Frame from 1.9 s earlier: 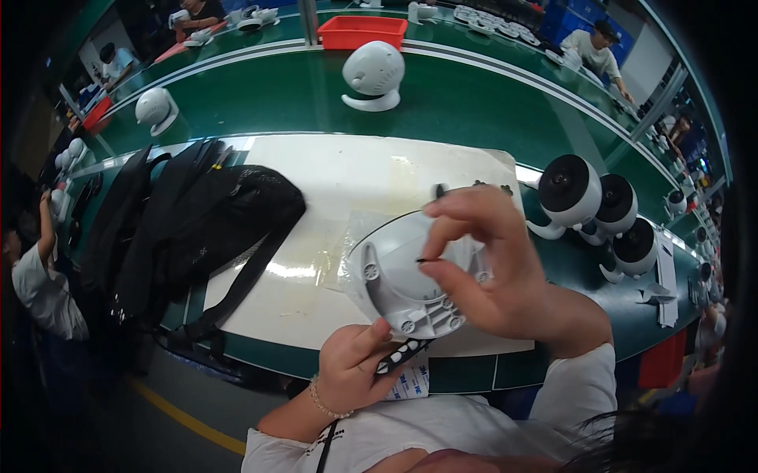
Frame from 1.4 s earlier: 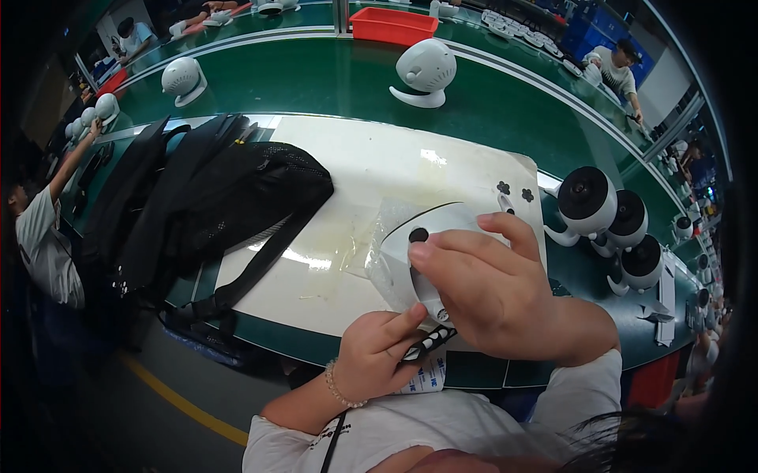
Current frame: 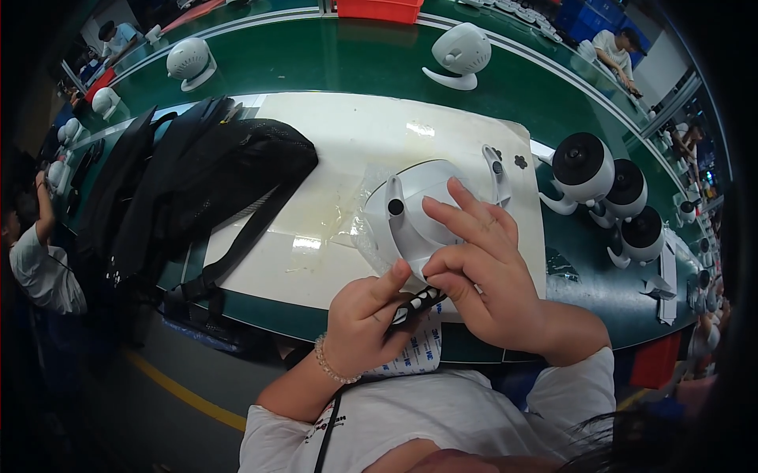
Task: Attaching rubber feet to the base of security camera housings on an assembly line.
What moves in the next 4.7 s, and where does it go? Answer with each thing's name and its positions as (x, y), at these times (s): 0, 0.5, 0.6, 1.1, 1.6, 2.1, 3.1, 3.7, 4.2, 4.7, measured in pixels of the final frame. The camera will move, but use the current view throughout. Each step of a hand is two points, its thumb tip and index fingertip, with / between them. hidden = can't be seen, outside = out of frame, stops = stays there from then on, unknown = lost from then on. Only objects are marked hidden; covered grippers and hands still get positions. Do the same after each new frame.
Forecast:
white security camera housing: (461, 53) (461, 53) (461, 53) (497, 65) (523, 110) (589, 185) (599, 189) stops
black sheet of adhesive rubber feet: (417, 307) (416, 309) (412, 310) (404, 325) (402, 310) (395, 307) (421, 327) (425, 333) (419, 320) (417, 316)
left hand: (410, 315)/(407, 302) (402, 320)/(406, 304) (402, 321)/(407, 302) (408, 326)/(408, 309) (389, 321)/(388, 299) (385, 320)/(376, 302) (412, 337)/(401, 331) (410, 341)/(404, 331) (411, 342)/(406, 327) (399, 327)/(412, 302)
right hand: (438, 280)/(438, 277) (452, 303)/(440, 272) (449, 326)/(439, 277) (470, 101)/(472, 93) (490, 158)/(490, 149) (557, 222)/(556, 213) (482, 329)/(481, 298) (475, 337)/(494, 335) (478, 295)/(513, 260) (460, 302)/(446, 301)

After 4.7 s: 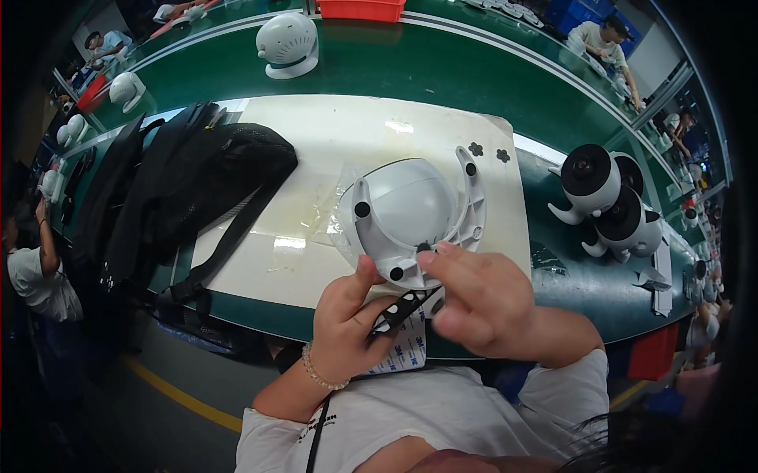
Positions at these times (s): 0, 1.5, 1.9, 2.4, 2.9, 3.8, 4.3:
white security camera housing: (413, 215) (415, 221) (416, 219) (419, 221) (506, 67) (611, 127) (611, 127)
white security camera housing: (288, 43) (288, 43) (288, 43) (288, 43) (288, 43) (458, 63) (422, 211)
black sheet of adhesive rubber feet: (402, 311) (396, 303) (396, 304) (396, 304) (356, 302) (350, 296) (369, 324)
left hand: (385, 322)/(395, 296) (392, 310)/(388, 289) (391, 309)/(382, 296) (392, 310)/(383, 298) (353, 321)/(341, 302) (343, 313)/(336, 291) (361, 341)/(353, 319)
right hand: (440, 296)/(421, 295) (467, 285)/(472, 261) (477, 243)/(477, 231) (497, 221)/(486, 187) (499, 92)/(502, 91) (433, 50)/(440, 51) (482, 133)/(457, 126)

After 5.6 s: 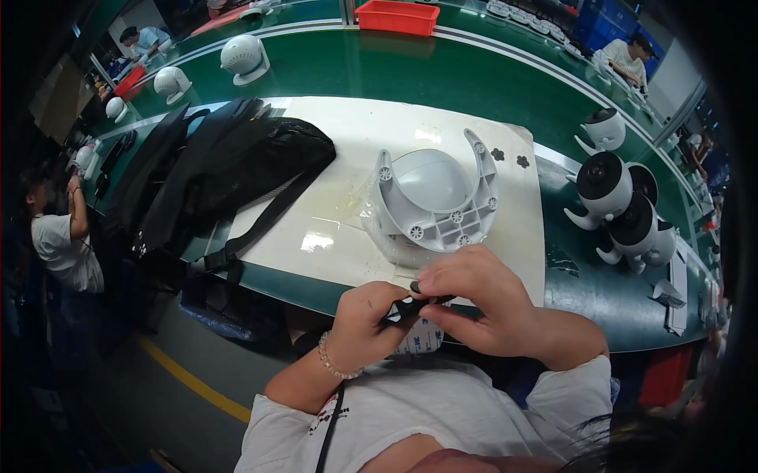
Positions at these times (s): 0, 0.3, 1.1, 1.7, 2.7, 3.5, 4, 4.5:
black sheet of adhesive rubber feet: (410, 307) (414, 301) (432, 300) (420, 296) (413, 293) (417, 288) (419, 285) (423, 294)
left hand: (412, 315)/(419, 296) (410, 315)/(417, 296) (411, 312)/(415, 289) (407, 300)/(412, 283) (405, 293)/(404, 276) (406, 289)/(405, 269) (410, 287)/(409, 270) (407, 308)/(401, 288)
right hand: (432, 315)/(428, 290) (439, 312)/(443, 295) (497, 154)/(516, 88) (492, 153)/(499, 90) (502, 215)/(502, 172) (481, 237)/(486, 224) (485, 254)/(474, 225) (470, 291)/(472, 249)

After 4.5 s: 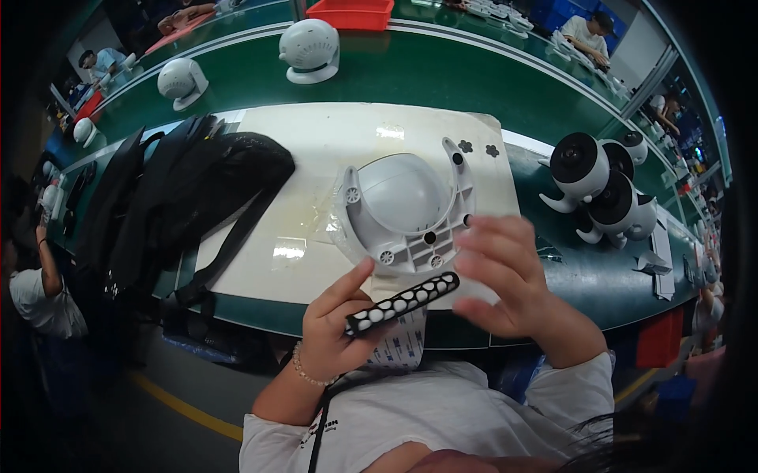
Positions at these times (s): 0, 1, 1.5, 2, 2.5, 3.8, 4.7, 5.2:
white security camera housing: (406, 208) (406, 208) (406, 208) (406, 208) (404, 206) (389, 211) (377, 215) (369, 213)
black sheet of adhesive rubber feet: (402, 304) (400, 312) (399, 317) (411, 311) (407, 293) (405, 293) (412, 291) (412, 293)
left hand: (387, 320)/(377, 302) (396, 337)/(386, 317) (399, 335)/(389, 316) (402, 334)/(397, 315) (398, 309)/(382, 298) (399, 308)/(382, 304) (398, 309)/(394, 292) (399, 311)/(391, 295)
right hand: (451, 300)/(448, 259) (447, 326)/(467, 313) (436, 321)/(450, 323) (426, 366)/(430, 383) (451, 269)/(462, 224) (413, 262)/(408, 187) (382, 200)/(385, 190) (371, 195)/(371, 190)

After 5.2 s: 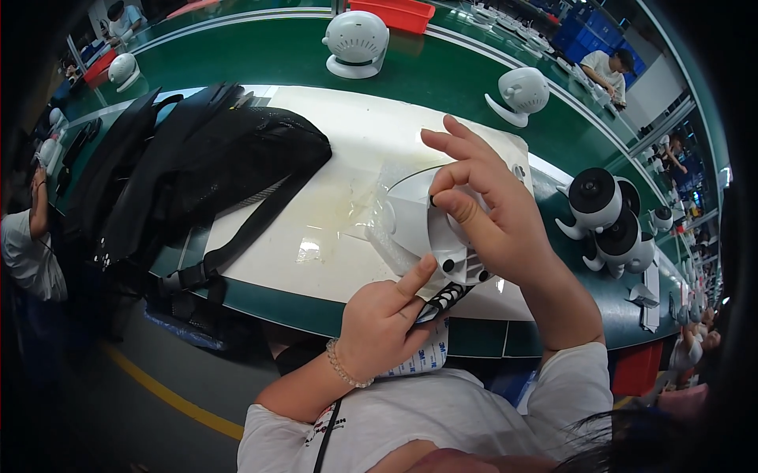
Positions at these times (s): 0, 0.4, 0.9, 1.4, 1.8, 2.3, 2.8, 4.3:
white security camera housing: (434, 220) (434, 223) (468, 210) (516, 59) (619, 147) stops
white security camera housing: (522, 93) (522, 93) (522, 93) (522, 93) (571, 108) (581, 130) (451, 211) (451, 211)
white security camera housing: (355, 43) (355, 43) (355, 43) (355, 43) (355, 43) (355, 43) (355, 43) (644, 311)
black sheet of adhesive rubber feet: (443, 302) (441, 302) (422, 305) (395, 307) (389, 301) (390, 299) (392, 315) (374, 311)
left hand: (427, 318)/(423, 302) (428, 318)/(420, 305) (409, 321)/(394, 310) (386, 327)/(382, 301) (383, 318)/(379, 293) (385, 318)/(381, 297) (384, 331)/(382, 307) (366, 326)/(360, 290)
right hand: (441, 203)/(438, 198) (444, 203)/(446, 164) (517, 179)/(504, 171) (469, 101)/(469, 100) (532, 132)/(539, 130) (582, 135)/(572, 136) (486, 146)/(460, 172) (598, 327)/(607, 321)

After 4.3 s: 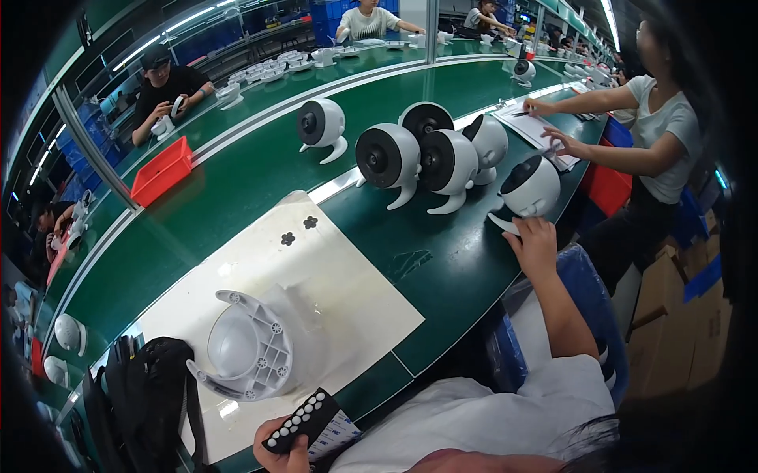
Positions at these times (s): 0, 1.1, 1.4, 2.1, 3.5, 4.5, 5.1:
white security camera housing: (246, 346) (246, 346) (246, 346) (246, 346) (257, 346) (241, 365) (248, 350)
white security camera housing: (529, 189) (513, 190) stops
black sheet of adhesive rubber feet: (301, 422) (296, 419) (295, 412) (294, 427) (323, 396) (317, 403) (310, 402)
left hand: (304, 435)/(279, 417) (303, 422)/(294, 424) (304, 419)/(297, 422) (315, 416)/(304, 416) (313, 415)/(305, 399) (316, 416)/(301, 398) (311, 416)/(294, 398)
right hand: (513, 235)/(516, 222) (315, 399)/(293, 391) (325, 396)/(308, 402) (320, 427)/(303, 434) (256, 290)/(209, 244) (230, 373)/(189, 377) (273, 387)/(271, 383)

